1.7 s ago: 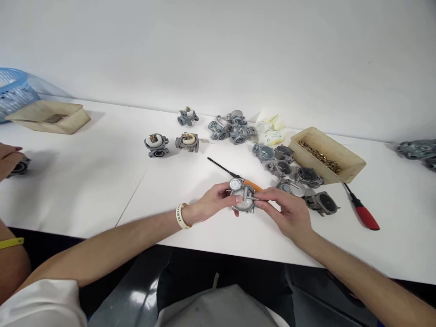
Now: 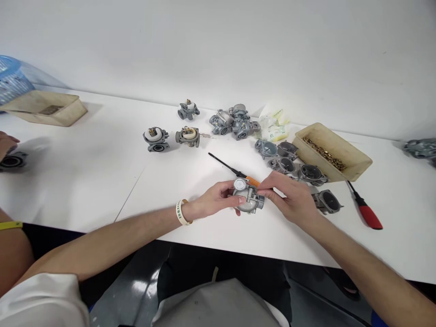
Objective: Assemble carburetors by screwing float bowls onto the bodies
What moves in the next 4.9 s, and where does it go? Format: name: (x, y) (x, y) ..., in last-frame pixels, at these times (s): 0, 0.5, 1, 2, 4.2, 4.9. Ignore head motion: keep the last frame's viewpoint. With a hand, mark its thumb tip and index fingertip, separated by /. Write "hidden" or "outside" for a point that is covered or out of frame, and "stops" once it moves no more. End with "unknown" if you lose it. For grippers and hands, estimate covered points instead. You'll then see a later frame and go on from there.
red-handled screwdriver: (364, 209) (364, 209) (364, 209) (364, 209) hidden (329, 230)
left hand: (248, 200)/(253, 194) (246, 198)/(250, 195) (245, 195)/(249, 192) (243, 192)/(247, 197) (248, 194)/(244, 185) (249, 197)/(242, 187)

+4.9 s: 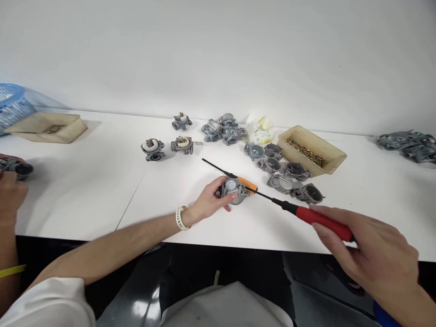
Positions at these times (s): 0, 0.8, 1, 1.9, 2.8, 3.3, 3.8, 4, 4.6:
gray metal carburetor with float bowl: (234, 191) (230, 186) (226, 181) (222, 176) (214, 172) (212, 167) (207, 162) (205, 161) (199, 165)
red-handled screwdriver: (300, 212) (287, 199) (279, 192) (285, 178) (264, 160) (264, 165) (264, 164) (261, 173) (267, 170)
left hand: (238, 193)/(233, 186) (236, 189)/(232, 182) (231, 183)/(228, 178) (228, 181)/(219, 176) (221, 172)/(212, 170) (220, 173)/(211, 162) (216, 173)/(208, 157) (213, 173)/(203, 156) (209, 173)/(201, 165)
right hand: (316, 219)/(314, 209) (288, 199)/(315, 211) (282, 207)/(281, 195) (301, 178)/(295, 177) (284, 152)/(281, 159) (272, 166)/(279, 171) (281, 164)/(279, 172) (273, 180)/(271, 178) (279, 162)/(272, 173)

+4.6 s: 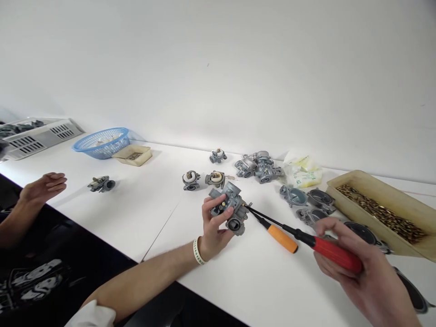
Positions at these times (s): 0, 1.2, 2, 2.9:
gray metal carburetor with float bowl: (230, 208) (227, 202) (225, 199) (227, 198)
red-handled screwdriver: (312, 242) hidden (290, 230) (282, 236)
left hand: (239, 218)/(232, 212) (236, 214)/(226, 203) (235, 209)/(225, 197) (235, 210)/(226, 200)

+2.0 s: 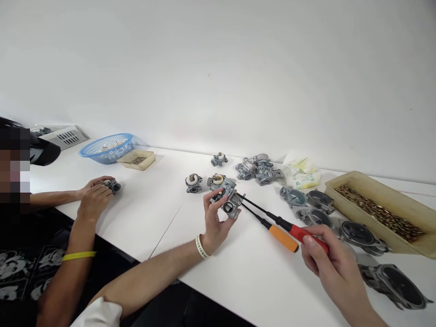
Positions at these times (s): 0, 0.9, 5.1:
gray metal carburetor with float bowl: (227, 199) (229, 198) (263, 227)
red-handled screwdriver: (290, 228) (282, 233) (356, 266)
left hand: (236, 209)/(226, 197) (236, 210)/(228, 200) (260, 248)/(266, 216)
right hand: (301, 232)/(303, 238) (289, 238)/(284, 238) (319, 256)/(318, 250)

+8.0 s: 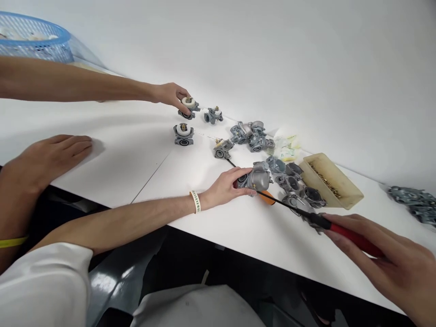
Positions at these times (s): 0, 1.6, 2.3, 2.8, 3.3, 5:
red-handled screwdriver: (320, 221) (320, 215) (319, 200) (313, 202) (308, 204) (307, 207)
right hand: (330, 234)/(326, 219) (338, 205)/(326, 207) (345, 192)/(337, 196) unknown

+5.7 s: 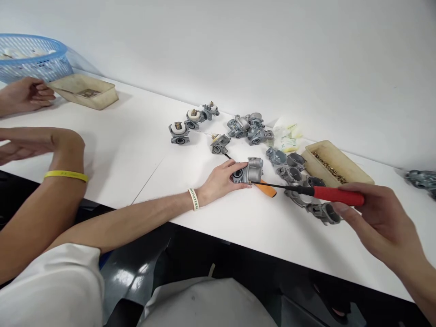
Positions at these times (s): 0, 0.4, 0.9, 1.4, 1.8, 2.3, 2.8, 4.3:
gray metal carburetor with float bowl: (247, 172) (248, 172) (246, 170) (247, 170) (246, 168) (247, 170) (240, 155) (235, 106)
red-handled screwdriver: (312, 192) (312, 194) (308, 191) (306, 196) (302, 204) (302, 206) (345, 193) (295, 194)
left hand: (251, 188)/(248, 165) (251, 188)/(248, 165) (251, 187)/(248, 164) (249, 185)/(246, 163) (249, 184)/(245, 162) (247, 181)/(246, 162) (237, 159)/(234, 147) (238, 112)/(234, 103)
right hand: (334, 202)/(338, 187) (333, 197)/(334, 188) (324, 193)/(323, 187) (317, 194)/(318, 204) (303, 210)/(306, 202) (307, 210)/(300, 207) (346, 199)/(342, 189) (303, 197)/(299, 192)

